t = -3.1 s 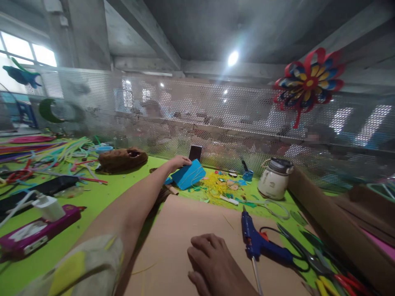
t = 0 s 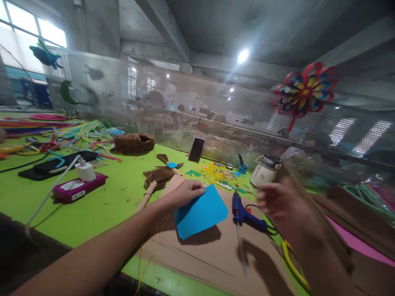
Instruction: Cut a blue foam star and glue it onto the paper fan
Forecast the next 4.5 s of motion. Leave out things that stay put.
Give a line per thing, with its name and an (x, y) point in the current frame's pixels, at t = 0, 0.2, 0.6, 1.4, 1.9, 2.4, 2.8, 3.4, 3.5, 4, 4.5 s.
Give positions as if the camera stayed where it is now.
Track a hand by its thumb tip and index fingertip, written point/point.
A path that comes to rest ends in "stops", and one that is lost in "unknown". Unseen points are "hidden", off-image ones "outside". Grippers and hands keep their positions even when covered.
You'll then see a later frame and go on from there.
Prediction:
blue foam sheet: (201, 212) (201, 220) (211, 220) (223, 202) (224, 201) (225, 202) (221, 203) (221, 199) (220, 198) (221, 204) (224, 204)
left hand: (207, 190)/(203, 197) (211, 198)/(206, 205) (206, 184)/(206, 198) (210, 195)/(212, 195) (209, 194)/(214, 198) (209, 197)/(213, 196) (212, 198)/(217, 197) (213, 196)/(218, 198) (212, 196)/(217, 197) (214, 202)/(221, 199) (213, 203)/(223, 205)

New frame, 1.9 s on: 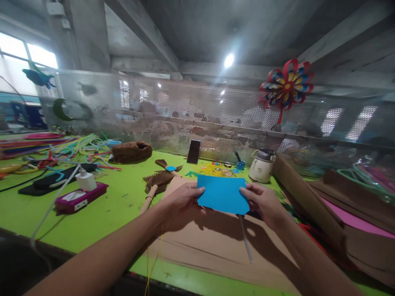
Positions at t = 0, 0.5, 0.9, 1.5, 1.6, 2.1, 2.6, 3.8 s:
left hand: (207, 189)/(213, 193) (208, 191)/(212, 191) (210, 192)/(216, 192) (211, 190)/(217, 192) (211, 190)/(216, 191) (212, 195)/(219, 193) (211, 195)/(221, 197) (211, 198)/(218, 189)
right hand: (240, 189)/(242, 193) (238, 194)/(235, 191) (235, 193)/(234, 196) (234, 193)/(236, 202) (234, 192)/(234, 200) (232, 198)/(230, 196) (235, 197)/(231, 192) (233, 200)/(229, 192)

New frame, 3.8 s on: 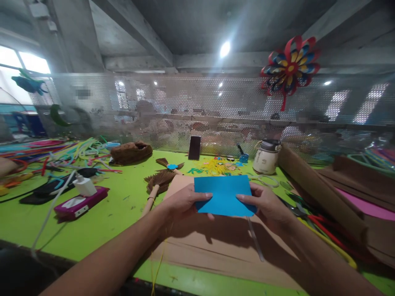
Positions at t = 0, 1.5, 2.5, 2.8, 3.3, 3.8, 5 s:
blue foam sheet: (224, 196) (224, 199) (216, 195) (216, 194) (220, 210) (204, 172) (217, 182)
scissors with red and yellow handles: (312, 224) (312, 224) (312, 224) (309, 226) (315, 222) (281, 195) (213, 227)
left hand: (214, 196)/(221, 186) (213, 191)/(215, 185) (206, 188)/(207, 184) (205, 186)/(207, 183) (209, 198)/(204, 197) (193, 171)/(192, 171) (204, 178)/(203, 177)
right hand: (238, 197)/(233, 188) (243, 184)/(239, 184) (287, 202)/(283, 205) (316, 229)/(309, 225) (315, 225)/(308, 217) (289, 197)/(272, 199) (237, 230)/(238, 220)

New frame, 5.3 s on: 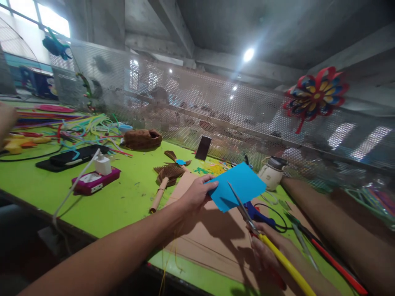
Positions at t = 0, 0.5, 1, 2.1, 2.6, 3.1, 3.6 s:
blue foam sheet: (236, 187) (237, 187) (235, 189) (240, 198) (236, 201) (233, 206) (221, 209)
scissors with red and yellow handles: (258, 237) (259, 236) (257, 237) (256, 235) (250, 230) (247, 229) (287, 228)
left hand: (222, 182)/(220, 181) (222, 182)/(219, 183) (222, 184)/(218, 184) (226, 193)/(226, 190) (225, 196)/(226, 193) (222, 199)/(222, 198) (223, 200)/(218, 199)
right hand: (247, 238)/(245, 229) (248, 238)/(247, 230) (246, 238)/(247, 236) (244, 232)/(248, 242) (240, 231)/(241, 237) (238, 228)/(248, 245) (276, 227)/(279, 225)

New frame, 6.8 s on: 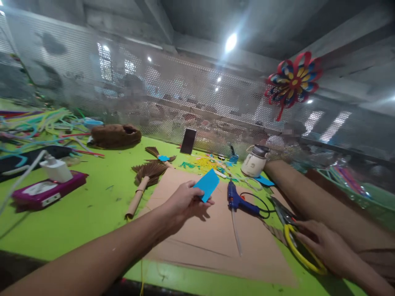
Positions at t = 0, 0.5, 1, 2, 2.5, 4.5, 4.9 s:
blue foam sheet: (207, 185) (207, 184) (204, 174) (213, 184) (213, 184) (206, 173) (214, 184)
scissors with red and yellow handles: (293, 233) (296, 228) (266, 221) (238, 211) (238, 212) (245, 233) (254, 230)
left hand: (208, 196)/(205, 189) (205, 191)/(199, 185) (204, 182)/(203, 179) (208, 192)/(211, 187) (208, 193)/(211, 189) (204, 181)/(202, 195) (210, 196)/(210, 202)
right hand: (295, 229)/(292, 224) (299, 232)/(300, 220) (256, 227)/(249, 215) (232, 223)/(227, 210) (234, 224)/(227, 211) (249, 235)/(240, 218) (221, 200)/(211, 197)

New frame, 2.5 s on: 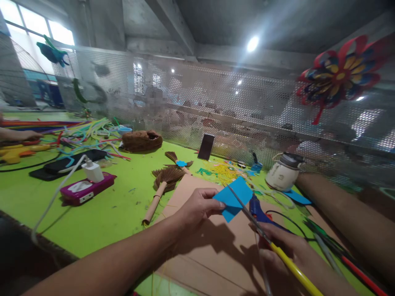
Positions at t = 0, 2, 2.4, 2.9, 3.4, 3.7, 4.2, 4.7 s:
blue foam sheet: (233, 198) (225, 184) (234, 197) (233, 206) (233, 207) stops
scissors with red and yellow handles: (265, 238) (274, 268) (290, 270) stops
left hand: (227, 208)/(230, 203) (223, 193)/(219, 208) (229, 211)/(229, 218) (232, 205)/(237, 206) (235, 211)/(244, 202) (234, 210)/(242, 202) (232, 202)/(235, 201) (232, 207)/(234, 202)
right hand: (259, 250)/(250, 231) (280, 269)/(266, 243) (242, 218)/(230, 213) (245, 227)/(238, 221) (239, 231)/(237, 228) (240, 230)/(237, 228) (239, 231)/(234, 231) (245, 232)/(234, 229)

